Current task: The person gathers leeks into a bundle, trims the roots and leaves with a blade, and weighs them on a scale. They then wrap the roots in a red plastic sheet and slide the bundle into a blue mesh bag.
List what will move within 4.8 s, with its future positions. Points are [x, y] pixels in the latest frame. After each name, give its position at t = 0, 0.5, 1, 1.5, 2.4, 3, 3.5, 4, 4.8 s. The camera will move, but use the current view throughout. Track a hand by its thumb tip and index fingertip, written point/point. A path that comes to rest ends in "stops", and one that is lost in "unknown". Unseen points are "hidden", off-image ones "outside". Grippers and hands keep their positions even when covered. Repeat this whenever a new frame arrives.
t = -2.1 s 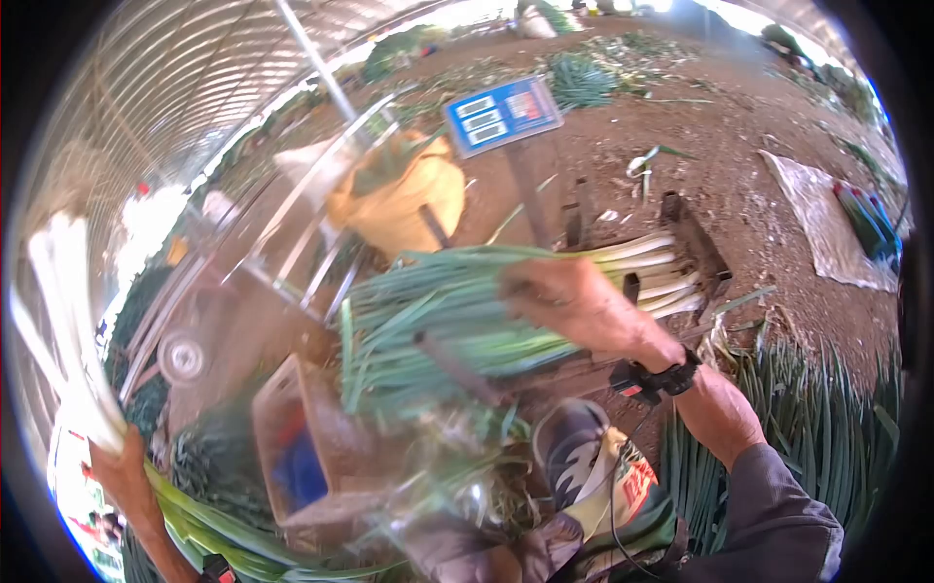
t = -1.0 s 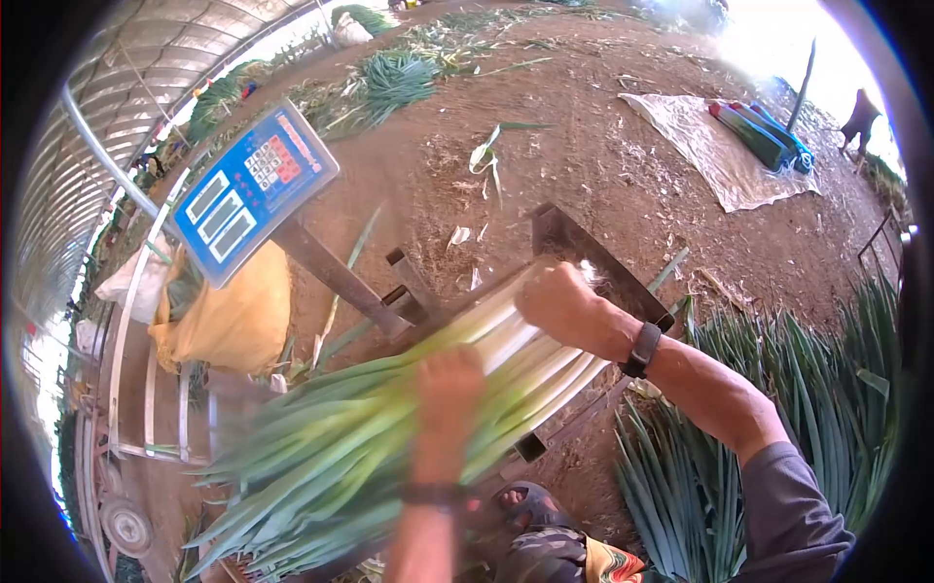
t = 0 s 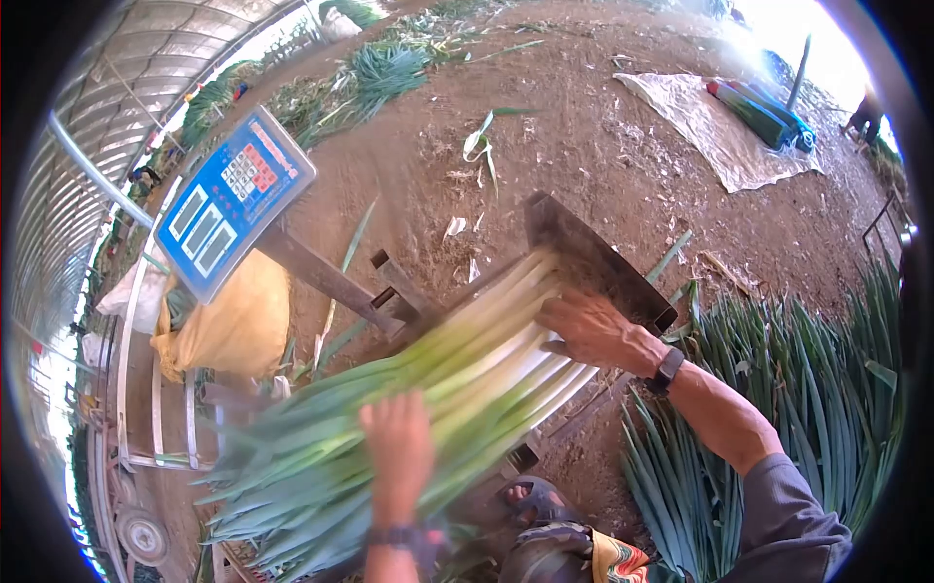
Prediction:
bunch of peeled leeks: [423, 386] [436, 386] [435, 401] hidden hidden hidden hidden hidden hidden
left hand: [426, 412]/[416, 391] [443, 421]/[429, 394] [443, 431]/[425, 404] [411, 432]/[391, 409] [297, 470]/[277, 479] [356, 452]/[336, 434] [359, 446]/[341, 423] outside outside
right hand: [546, 345]/[547, 322] [545, 342]/[557, 324] [541, 341]/[552, 325] [514, 364]/[497, 335] [510, 367]/[497, 335] [522, 350]/[524, 330] [517, 361]/[504, 331] [521, 362]/[515, 321] outside

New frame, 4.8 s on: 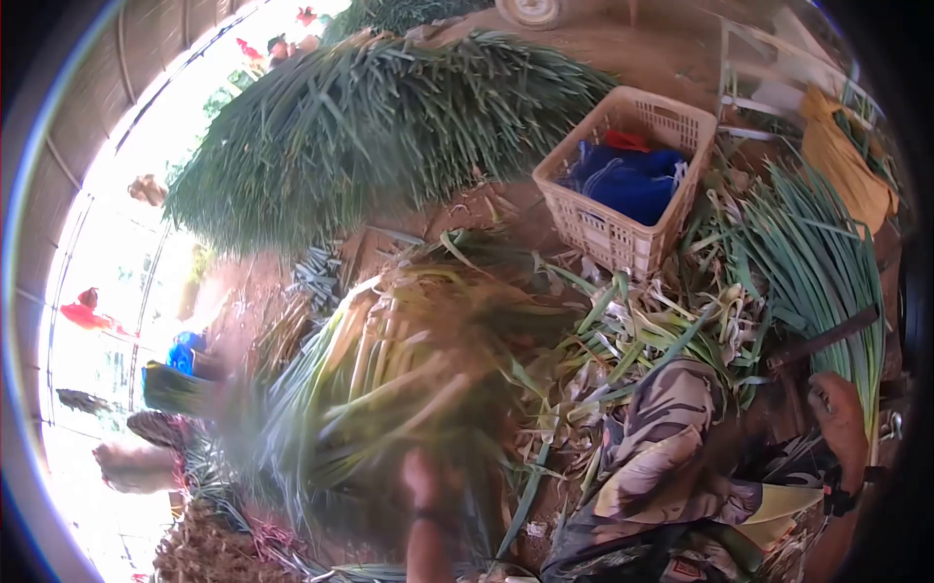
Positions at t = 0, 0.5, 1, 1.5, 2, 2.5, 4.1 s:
bunch of three leeks with roots: hidden hidden hidden [374, 393] [375, 387] [448, 463] [661, 415]
left hand: [434, 457]/[426, 451] [436, 434]/[432, 425] [393, 391]/[384, 376] [367, 376]/[354, 366] [381, 385]/[372, 378] [504, 451]/[474, 441] [672, 407]/[669, 375]
right hand: [819, 405]/[822, 379] [786, 421]/[788, 399] [768, 429]/[769, 412] [766, 434]/[768, 420] [771, 449]/[777, 438] [765, 441]/[770, 423] [669, 387]/[667, 375]

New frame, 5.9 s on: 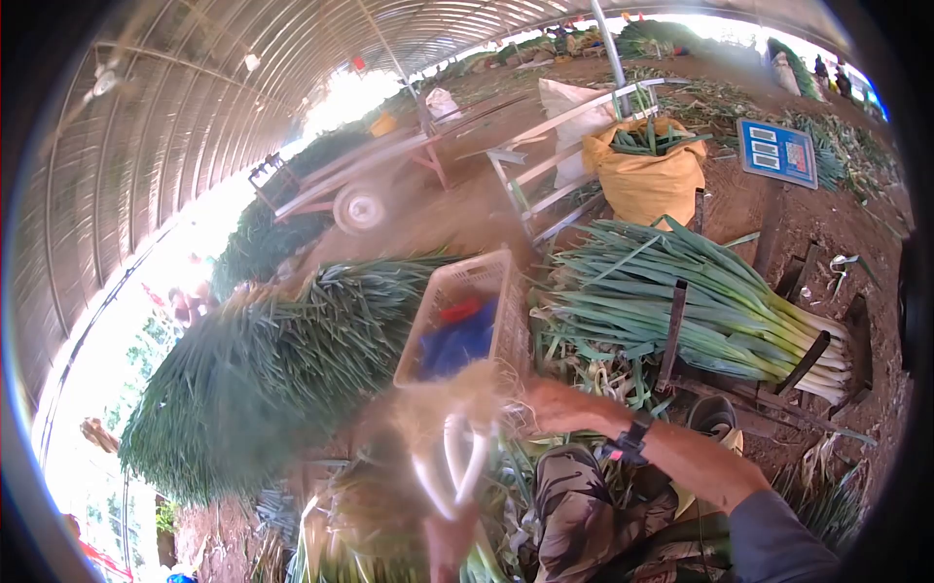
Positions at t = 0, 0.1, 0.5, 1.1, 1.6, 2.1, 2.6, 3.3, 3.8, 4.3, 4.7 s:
bunch of three leeks with roots: [460, 517] [468, 516] [473, 521] [473, 514] [470, 498] [471, 490] [497, 494] [492, 502] [473, 488] [483, 468] [501, 477]
left hand: [474, 506]/[469, 510] [488, 505]/[481, 505] [485, 511]/[476, 510] [490, 507]/[483, 507] [482, 494]/[485, 484] [490, 480]/[488, 476] [518, 489]/[513, 491] [512, 497]/[510, 492] [493, 480]/[491, 463] [481, 451]/[481, 449] [510, 458]/[490, 435]
right hand: [512, 428]/[492, 391] [515, 438]/[501, 419] [554, 305]/[552, 303] [545, 261]/[548, 260] [513, 439]/[497, 408] [521, 403]/[522, 351] [551, 292]/[534, 290] [559, 343]/[549, 328] [534, 425]/[512, 380] [501, 418]/[494, 421] [507, 405]/[503, 409]

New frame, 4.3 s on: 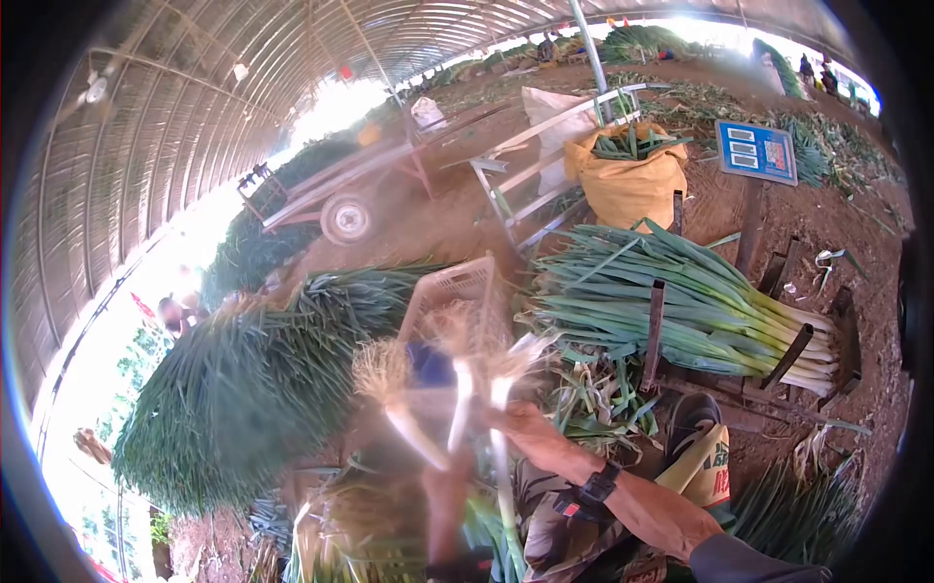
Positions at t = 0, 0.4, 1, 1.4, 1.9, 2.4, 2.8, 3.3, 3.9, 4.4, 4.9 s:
bunch of three leeks with roots: [467, 466] [484, 474] [498, 469] [499, 452] [499, 460] [501, 467] [494, 468] [497, 459] [524, 453] [520, 425] [660, 296]
left hand: [465, 450]/[465, 449] [492, 455]/[472, 434] [381, 459]/[387, 450] [483, 433]/[482, 426] [487, 439]/[488, 426] [501, 439]/[502, 433] [500, 436]/[502, 428] [509, 472]/[507, 456] [555, 474]/[504, 444] [523, 463]/[496, 434] [616, 311]/[634, 267]
right hand: [481, 416]/[475, 420] [487, 403]/[483, 408] [490, 399]/[482, 392] [493, 395]/[484, 390] [491, 390]/[488, 395] [536, 390]/[496, 391] [489, 403]/[492, 383] [501, 369]/[503, 339] [539, 351]/[542, 331] [563, 443]/[559, 402] [730, 285]/[737, 275]

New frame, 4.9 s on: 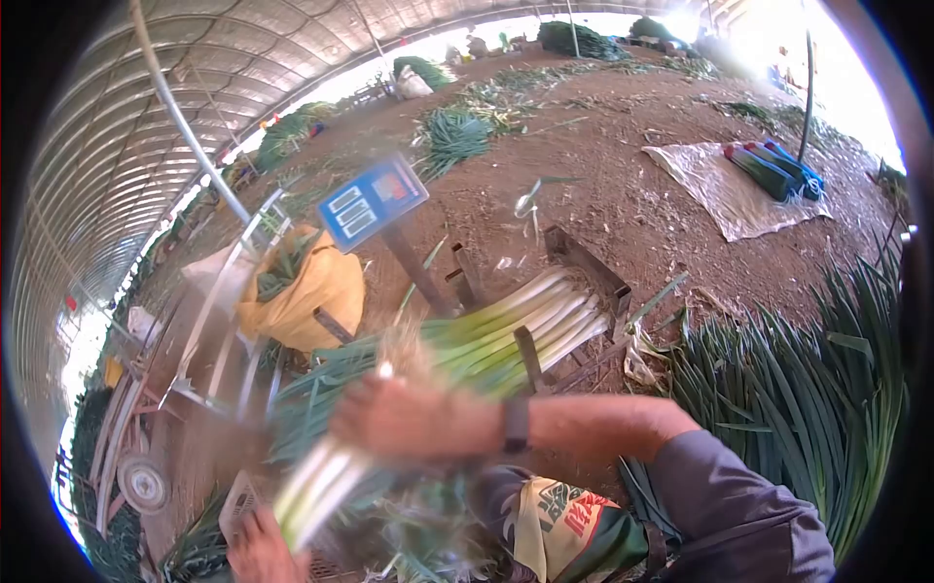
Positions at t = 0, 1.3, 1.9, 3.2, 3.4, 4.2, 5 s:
bunch of three leeks with roots: [299, 517] [478, 359] [461, 368] hidden hidden hidden hidden
left hand: [289, 544]/[264, 506] [479, 377]/[465, 368] [434, 395]/[406, 393] [387, 389]/[373, 382] [388, 393]/[380, 394] [396, 406]/[383, 407] [461, 561]/[457, 554]
right hand: [361, 436]/[356, 425] [543, 356]/[520, 323] [533, 347]/[520, 333] [523, 352]/[513, 337] [523, 349]/[512, 335] [525, 345]/[512, 328] [654, 460]/[653, 465]

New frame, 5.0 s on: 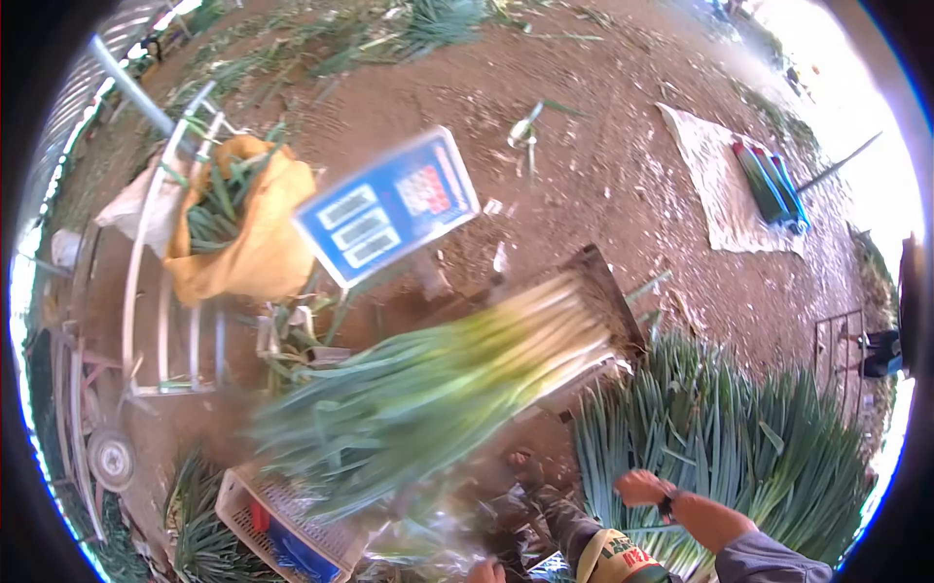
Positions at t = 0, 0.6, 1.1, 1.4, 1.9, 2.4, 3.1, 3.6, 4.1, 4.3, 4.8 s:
left hand: [502, 570]/[494, 561] [502, 560]/[496, 552] outside/[497, 574] outside outside outside outside outside outside outside outside
right hand: [625, 493]/[623, 494] [588, 551]/[594, 541] [580, 553]/[589, 540] [585, 545]/[594, 536] outside outside outside outside outside outside outside

